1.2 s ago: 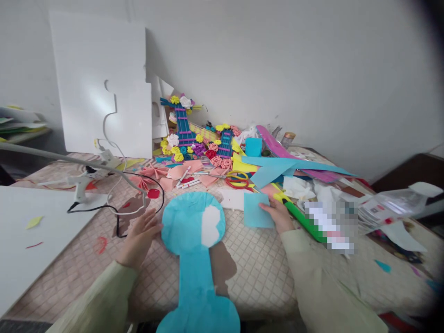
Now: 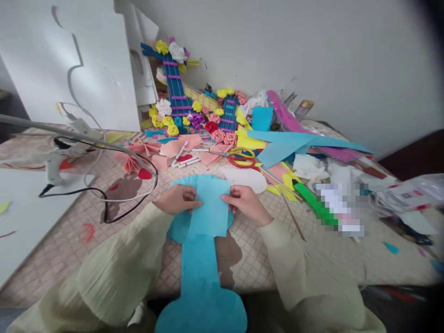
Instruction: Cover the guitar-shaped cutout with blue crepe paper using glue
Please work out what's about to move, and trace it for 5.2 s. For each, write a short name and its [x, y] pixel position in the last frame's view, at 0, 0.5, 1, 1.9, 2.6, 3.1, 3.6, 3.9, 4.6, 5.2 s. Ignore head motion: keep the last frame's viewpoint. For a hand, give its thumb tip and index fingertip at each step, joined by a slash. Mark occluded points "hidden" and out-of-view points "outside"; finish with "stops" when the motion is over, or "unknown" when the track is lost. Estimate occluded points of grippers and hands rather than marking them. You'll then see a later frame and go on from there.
left hand: [204, 205]/[193, 204] [205, 207]/[198, 206] [211, 232]/[221, 204] [210, 230]/[217, 199] [209, 228]/[215, 196] [203, 230]/[209, 193] [202, 222]/[206, 189] [200, 208]/[204, 187] [199, 209]/[200, 185] [195, 206]/[200, 184]
right hand: [221, 197]/[226, 199] [221, 197]/[227, 197] [223, 199]/[225, 190] [223, 222]/[219, 202] [222, 229]/[216, 199] [225, 232]/[217, 200] [226, 229]/[217, 200] [226, 227]/[217, 200] [227, 209]/[226, 192] [223, 210]/[226, 192]

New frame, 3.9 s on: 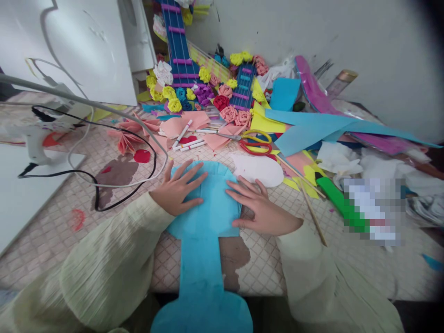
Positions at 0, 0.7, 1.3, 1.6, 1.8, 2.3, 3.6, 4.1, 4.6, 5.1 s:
left hand: [203, 200]/[208, 176] [202, 200]/[204, 172] [197, 196]/[204, 172] [208, 210]/[214, 181] [209, 211]/[213, 181] [213, 212]/[218, 179] [215, 215]/[222, 185] [215, 216]/[221, 183] [209, 207]/[212, 178] [204, 203]/[206, 175]
right hand: [232, 223]/[224, 192] [235, 203]/[234, 183] [230, 203]/[234, 182] [226, 205]/[230, 182] [231, 199]/[234, 180] [230, 198]/[233, 182] [233, 195]/[232, 179] [224, 207]/[221, 183] [223, 216]/[223, 182] [222, 216]/[222, 182]

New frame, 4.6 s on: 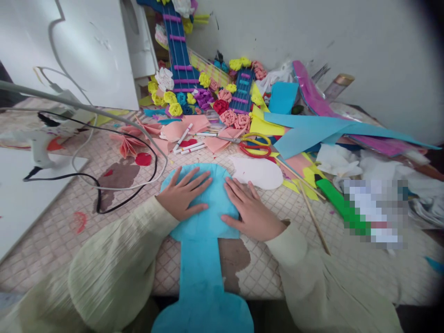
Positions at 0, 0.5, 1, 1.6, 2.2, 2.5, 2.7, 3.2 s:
small blue crepe paper rectangle: [216, 209] [217, 209] [217, 209] [217, 208] [217, 208] [217, 208] [221, 206] [236, 205]
left hand: [209, 210]/[212, 180] [204, 205]/[206, 177] [207, 203]/[213, 179] [206, 201]/[211, 181] [202, 192]/[206, 173] [208, 200]/[208, 176] [209, 196]/[211, 175] [223, 211]/[232, 193]
right hand: [223, 218]/[223, 185] [222, 218]/[222, 184] [223, 218]/[223, 185] [225, 216]/[231, 177] [241, 194]/[242, 186] [231, 207]/[245, 216] [233, 207]/[246, 216] [238, 204]/[248, 213]

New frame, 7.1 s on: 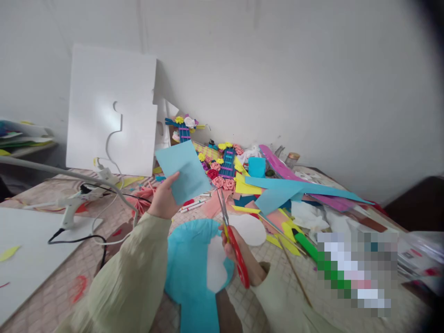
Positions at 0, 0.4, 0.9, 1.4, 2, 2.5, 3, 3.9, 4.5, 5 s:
small blue crepe paper rectangle: [183, 172] [197, 179] [202, 182] [203, 183] [204, 184] [204, 184] [205, 185] stops
left hand: [181, 174]/[184, 167] [194, 180]/[201, 174] [199, 184]/[205, 179] [200, 184]/[207, 180] stops
right hand: [219, 241]/[217, 228] [217, 249]/[217, 240] [218, 246]/[222, 244] [221, 247]/[219, 241] [221, 247]/[219, 242] [219, 246]/[218, 239] [222, 246]/[218, 241] [229, 248]/[219, 243] stops

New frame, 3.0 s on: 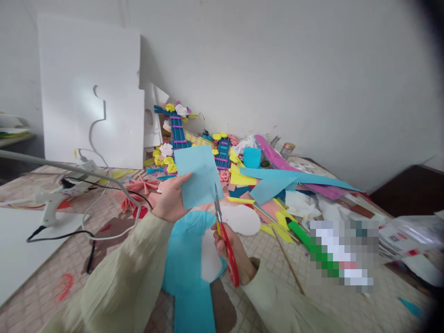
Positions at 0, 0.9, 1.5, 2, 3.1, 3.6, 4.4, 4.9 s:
small blue crepe paper rectangle: [198, 176] [199, 178] [199, 179] [199, 179] [202, 180] [206, 183] stops
left hand: [193, 176]/[202, 169] [194, 176]/[203, 171] [193, 176]/[203, 171] [193, 177]/[202, 170] [196, 178]/[205, 174] [201, 182]/[209, 173] [202, 181]/[210, 173] [198, 179]/[210, 173]
right hand: [215, 237]/[212, 232] [223, 239]/[213, 234] [221, 239]/[213, 236] [221, 240]/[214, 237] [224, 240]/[213, 236] [226, 239]/[214, 233] stops

